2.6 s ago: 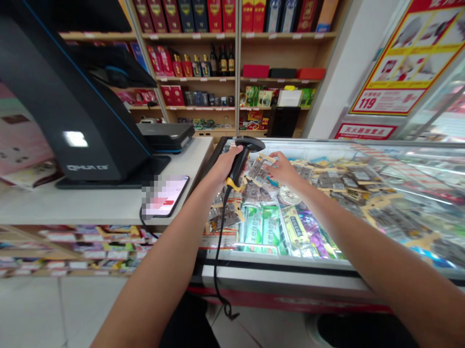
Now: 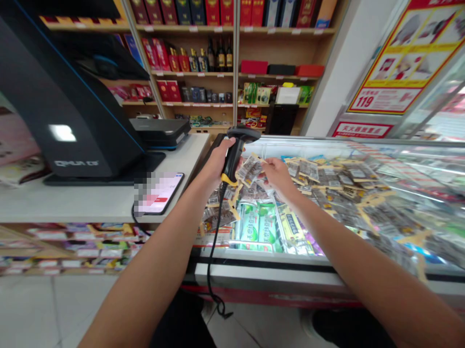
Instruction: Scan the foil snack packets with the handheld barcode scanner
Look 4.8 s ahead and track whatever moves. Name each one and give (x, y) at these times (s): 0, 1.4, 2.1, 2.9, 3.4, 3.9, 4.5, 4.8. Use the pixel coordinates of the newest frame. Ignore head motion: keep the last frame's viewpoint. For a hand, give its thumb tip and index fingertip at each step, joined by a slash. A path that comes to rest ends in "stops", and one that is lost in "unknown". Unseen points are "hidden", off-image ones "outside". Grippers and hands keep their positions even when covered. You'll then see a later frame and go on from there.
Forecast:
black and yellow barcode scanner: (235, 153) (235, 150) (240, 167) (256, 176) (246, 159) (228, 146) (229, 150) (242, 159)
gold-edged foil snack packet: hidden (241, 180) (282, 167) (292, 164) (321, 161) hidden hidden hidden
gold-edged foil snack packet: (222, 214) (222, 214) (222, 214) (222, 214) (222, 214) (220, 214) (251, 205) (270, 168)
left hand: (234, 136)/(240, 152) (234, 130)/(245, 149) (250, 159)/(241, 175) (264, 176)/(252, 187) (253, 152)/(248, 172) (225, 127)/(241, 144) (228, 129)/(243, 147) (248, 150)/(244, 168)
right hand: (260, 163)/(261, 165) (247, 175)/(248, 179) (287, 147)/(282, 151) (298, 145)/(292, 148) (323, 146)/(325, 145) (225, 218)/(221, 208) (258, 219)/(249, 198) (279, 179)/(273, 159)

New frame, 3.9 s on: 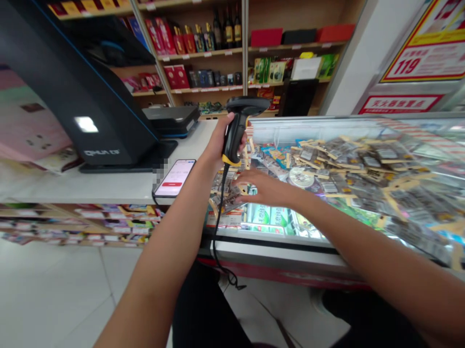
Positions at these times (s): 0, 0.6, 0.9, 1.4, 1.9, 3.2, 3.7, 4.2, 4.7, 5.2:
black and yellow barcode scanner: (237, 128) (239, 131) (252, 140) (269, 152) (269, 152) (227, 128) (228, 130) (250, 147) (250, 147) (245, 141)
gold-edged foil snack packet: (231, 196) (261, 188) (284, 149) (300, 147) (302, 148) hidden hidden hidden hidden hidden
gold-edged foil snack packet: hidden hidden hidden hidden hidden (237, 165) (240, 165) (292, 133) (300, 129) (355, 143)
left hand: (233, 105)/(251, 124) (237, 107)/(252, 128) (258, 130)/(254, 149) (272, 154)/(264, 161) (270, 161)/(266, 163) (226, 104)/(236, 124) (228, 112)/(233, 130) (257, 134)/(250, 159) (256, 136)/(250, 159) (249, 129)/(250, 145)
right hand: (236, 200)/(232, 191) (269, 202)/(260, 182) (292, 162)/(285, 140) (295, 161)/(288, 143) (297, 160)/(288, 140) (250, 174)/(246, 166) (232, 174)/(238, 159) (288, 127)/(299, 126) (296, 123)/(307, 116) (355, 134)/(384, 122)

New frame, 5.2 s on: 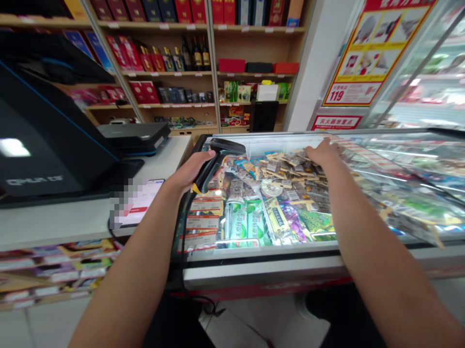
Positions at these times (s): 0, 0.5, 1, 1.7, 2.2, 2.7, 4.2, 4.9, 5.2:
black and yellow barcode scanner: (214, 161) (199, 159) (206, 160) (212, 163) (220, 163) (216, 162) (207, 160) (216, 161) (217, 162)
gold-edged foil snack packet: hidden (209, 186) (222, 185) (242, 170) (255, 162) (255, 161) hidden hidden hidden
left hand: (217, 151)/(219, 165) (199, 145)/(205, 158) (207, 147)/(211, 161) (215, 151)/(219, 165) (223, 150)/(226, 167) (221, 147)/(226, 164) (206, 145)/(209, 159) (214, 146)/(223, 162) (218, 147)/(224, 166)
right hand: (307, 150)/(325, 140) (206, 190)/(205, 179) (217, 194)/(219, 184) (245, 157)/(243, 159) (261, 149)/(258, 153) (261, 149)/(257, 151) (210, 178)/(209, 173) (261, 158)/(260, 160) (262, 156)/(260, 158)

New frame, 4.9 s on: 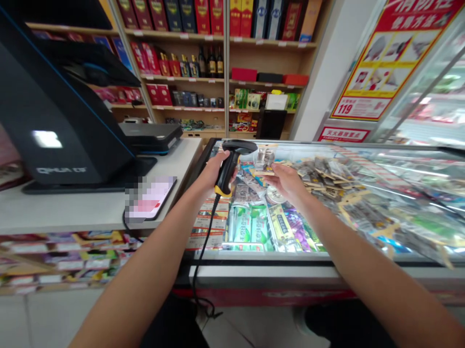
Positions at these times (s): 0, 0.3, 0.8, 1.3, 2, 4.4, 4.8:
black and yellow barcode scanner: (230, 164) (231, 165) (221, 158) (210, 155) (214, 159) (207, 157) (227, 165)
left hand: (229, 150)/(235, 166) (233, 151)/(237, 169) (221, 141)/(228, 159) (211, 143)/(212, 157) (215, 147)/(217, 163) (200, 137)/(212, 151) (223, 147)/(232, 161)
right hand: (270, 164)/(269, 166) (271, 162)/(270, 165) (275, 170)/(271, 170) (267, 190)/(266, 187) (235, 176)/(239, 162) unknown

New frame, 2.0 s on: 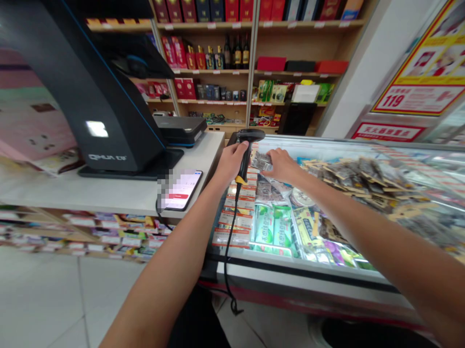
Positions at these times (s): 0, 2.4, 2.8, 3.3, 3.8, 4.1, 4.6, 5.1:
black and yellow barcode scanner: (245, 153) (239, 150) (262, 160) (283, 177) (280, 178) (280, 177) (276, 177) (272, 171)
gold-edged foil snack packet: hidden hidden (318, 151) (341, 157) (339, 157) (340, 156) (343, 156) (311, 176)
left hand: (247, 140)/(248, 157) (234, 128)/(244, 144) (259, 140)/(267, 155) (280, 166)/(295, 170) (279, 170)/(291, 171) (279, 173)/(288, 172) (273, 173)/(283, 173) (263, 157)/(280, 168)

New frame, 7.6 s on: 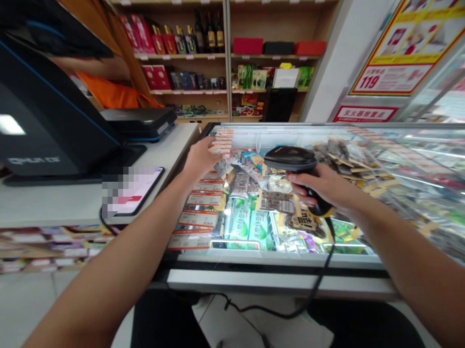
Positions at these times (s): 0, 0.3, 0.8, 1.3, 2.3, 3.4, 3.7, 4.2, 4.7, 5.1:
black and yellow barcode scanner: (303, 174) (307, 179) (303, 193) (306, 175) (306, 184) (288, 196) (307, 162) (315, 158) (313, 161) (308, 182)
gold-edged foil snack packet: (277, 202) (277, 201) (259, 191) (235, 157) hidden hidden hidden hidden hidden hidden
gold-edged foil snack packet: hidden hidden hidden (244, 183) (249, 180) (241, 185) (223, 184) (210, 184) (210, 184) hidden
gold-edged foil snack packet: hidden hidden hidden hidden hidden hidden (254, 177) (261, 177) (274, 178) (257, 178)
left hand: (226, 157)/(220, 144) (262, 205)/(264, 184) (251, 205)/(259, 185) (230, 168)/(225, 154) (245, 175)/(234, 184) (235, 177)/(224, 185) (218, 175)/(202, 173) (267, 182)/(270, 169) (271, 184)/(264, 180) (249, 164)/(237, 175)
right hand: (283, 180)/(293, 183) (292, 192)/(304, 194) (300, 219)/(323, 216) (294, 193)/(313, 199) (301, 205)/(316, 204) (294, 217)/(296, 211) (293, 179)/(305, 182) (295, 168)/(307, 174) (297, 176)/(304, 179) (303, 205)/(317, 203)

